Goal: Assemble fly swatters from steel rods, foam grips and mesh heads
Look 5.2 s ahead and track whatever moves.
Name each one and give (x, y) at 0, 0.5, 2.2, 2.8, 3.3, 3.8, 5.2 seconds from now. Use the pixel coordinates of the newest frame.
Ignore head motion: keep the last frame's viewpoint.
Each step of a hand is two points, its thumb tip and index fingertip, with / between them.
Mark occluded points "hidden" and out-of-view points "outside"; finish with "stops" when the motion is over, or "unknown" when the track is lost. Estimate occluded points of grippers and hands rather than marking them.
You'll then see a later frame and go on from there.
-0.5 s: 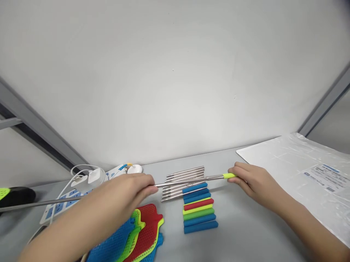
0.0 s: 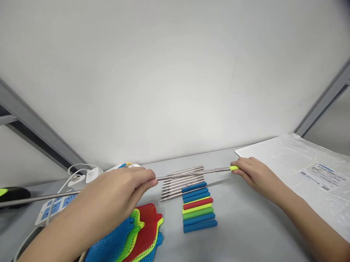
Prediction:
yellow-green fly swatter: (159, 178) (169, 185) (157, 181) (181, 184) (181, 171) (187, 178) (219, 169)
left hand: (156, 184)/(146, 196) (162, 187)/(155, 199) unknown
right hand: (234, 170)/(232, 170) (232, 176)/(231, 176) (234, 171)/(233, 171) (232, 176)/(231, 175) (240, 166)/(239, 166) (237, 175)/(234, 174) (237, 181)/(244, 191)

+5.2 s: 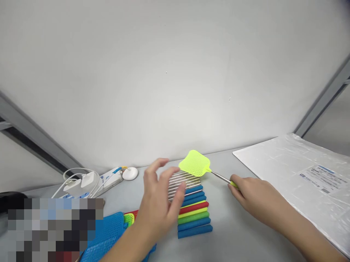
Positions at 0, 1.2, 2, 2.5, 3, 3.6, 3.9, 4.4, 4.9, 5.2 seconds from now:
yellow-green fly swatter: (214, 173) (228, 179) stops
telescopic steel rod: hidden hidden (186, 161) (204, 173) (230, 190) (226, 196) (224, 203) (222, 206) (217, 212) (216, 221)
blue mesh swatter head: (105, 234) (105, 234) (105, 234) (102, 258) outside outside outside outside outside outside
left hand: (180, 185)/(180, 170) (187, 240)/(186, 244) (172, 233)/(173, 235) (114, 259)/(123, 227) (142, 237)/(141, 223) (188, 222)/(188, 225) (191, 230)/(191, 229) (189, 239)/(189, 234) outside outside
right hand: (233, 185)/(241, 195) (192, 179)/(198, 184) (188, 167)/(190, 168) unknown

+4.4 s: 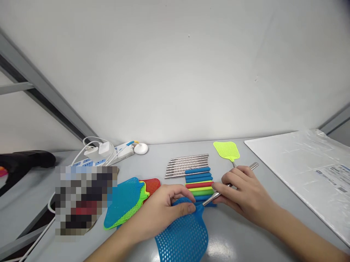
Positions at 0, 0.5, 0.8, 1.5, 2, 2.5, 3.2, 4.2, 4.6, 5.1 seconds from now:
telescopic steel rod: (230, 185) (223, 190) (220, 198) (230, 205) (247, 209) (245, 181) (231, 200) (227, 208) (238, 209) (242, 211)
blue mesh swatter head: (183, 236) (183, 251) (180, 252) (187, 243) (187, 247) stops
blue foam grip: (210, 205) (210, 205) (210, 205) (204, 197) (185, 196) (191, 200) (201, 212) (220, 225) hidden hidden
left hand: (195, 206)/(195, 203) (201, 240)/(195, 234) (203, 254)/(196, 234) (206, 221)/(207, 205) (188, 200)/(196, 199) (194, 207)/(200, 201) (204, 222)/(208, 207) (246, 209)/(260, 205) (262, 208)/(271, 228) (266, 214)/(281, 235)
right hand: (216, 194)/(216, 190) (211, 199)/(215, 198) (213, 205)/(217, 209) (216, 205)/(215, 202) (231, 200)/(222, 201) (245, 168)/(232, 182) (222, 200)/(215, 207) (215, 205)/(201, 207) (225, 207)/(211, 205) (224, 207)/(210, 202)

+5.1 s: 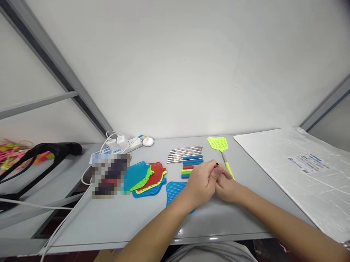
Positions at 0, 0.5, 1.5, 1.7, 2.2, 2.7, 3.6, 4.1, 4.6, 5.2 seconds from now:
telescopic steel rod: (215, 173) (216, 175) (184, 173) (172, 176) (178, 180) (198, 191) (218, 193) (215, 191) (218, 194) (219, 193)
blue mesh swatter head: (177, 195) (177, 195) (177, 195) (177, 195) (177, 195) (177, 195) (182, 199) stops
blue foam grip: hidden hidden (198, 179) (193, 177) (201, 178) (222, 193) (239, 194) (234, 192) (237, 192) (238, 190)
left hand: (222, 166)/(233, 181) (219, 169)/(230, 183) (165, 165)/(181, 170) (152, 171)/(164, 170) (160, 175)/(169, 175) (178, 188)/(179, 185) (189, 206)/(189, 194) (192, 210)/(190, 193) (190, 209)/(189, 195) (191, 212)/(189, 195)
right hand: (206, 175)/(198, 174) (205, 178)/(198, 177) (199, 183)/(196, 183) (196, 182)/(201, 181) (208, 178)/(215, 188) (236, 187)/(244, 203) (248, 186)/(260, 202) (245, 188)/(249, 199) (249, 186)/(254, 200) (250, 184)/(254, 197)

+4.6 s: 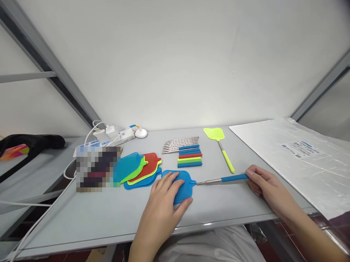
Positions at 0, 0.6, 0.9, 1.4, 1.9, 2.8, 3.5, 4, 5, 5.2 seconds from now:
telescopic steel rod: (215, 181) (217, 180) (216, 181) (217, 181) (220, 182) (223, 180) (221, 182) (215, 184) (180, 192) (181, 192)
blue mesh swatter head: (178, 187) (180, 188) (179, 188) (178, 186) (178, 184) (174, 176) (178, 178) (168, 181) (137, 188) (137, 187)
blue foam grip: (235, 178) (236, 176) (235, 176) (237, 176) (248, 184) (249, 184) (245, 185) (236, 185) hidden hidden
left hand: (187, 197)/(186, 183) (188, 200)/(185, 184) (188, 201)/(185, 183) (173, 200)/(183, 175) (169, 202)/(188, 171) (168, 192)/(193, 167) (175, 190)/(197, 172) (158, 181)/(145, 170) (149, 186)/(164, 178) (152, 186)/(165, 179)
right hand: (247, 170)/(253, 184) (248, 168)/(252, 181) (246, 168)/(250, 181) (250, 170)/(248, 180) (254, 179)/(253, 186) (250, 175)/(260, 194) (246, 180)/(251, 195) (238, 187)/(232, 182) (188, 199)/(179, 196) (188, 192)/(172, 187)

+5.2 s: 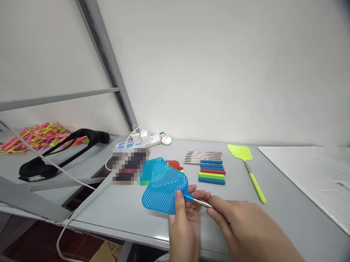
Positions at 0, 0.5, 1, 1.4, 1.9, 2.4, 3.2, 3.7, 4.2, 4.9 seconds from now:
telescopic steel rod: (207, 205) (205, 198) (203, 201) (209, 190) (210, 183) (224, 189) (207, 176) (220, 181) (213, 177) (282, 200)
blue mesh swatter head: (165, 189) (160, 191) (130, 202) (120, 194) (125, 185) (134, 169) (115, 156) (101, 154) (105, 158) (133, 180)
blue foam grip: hidden hidden hidden hidden (283, 183) (340, 202) outside outside outside hidden
left hand: (180, 191)/(190, 187) (192, 194)/(197, 190) (167, 199)/(172, 196) (156, 191)/(163, 188) (181, 181)/(185, 180) (178, 176)/(180, 179) (170, 166)/(180, 165) (160, 166)/(169, 171) (158, 165)/(166, 168) (204, 184)/(213, 185)
right hand: (215, 207)/(199, 198) (212, 198)/(208, 204) (220, 199)/(216, 203) (236, 191)/(231, 192) (275, 200)/(300, 195) (276, 186)/(264, 195) (286, 183)/(273, 188) (300, 185)/(282, 193) (336, 186)/(325, 189) (278, 194)/(264, 205)

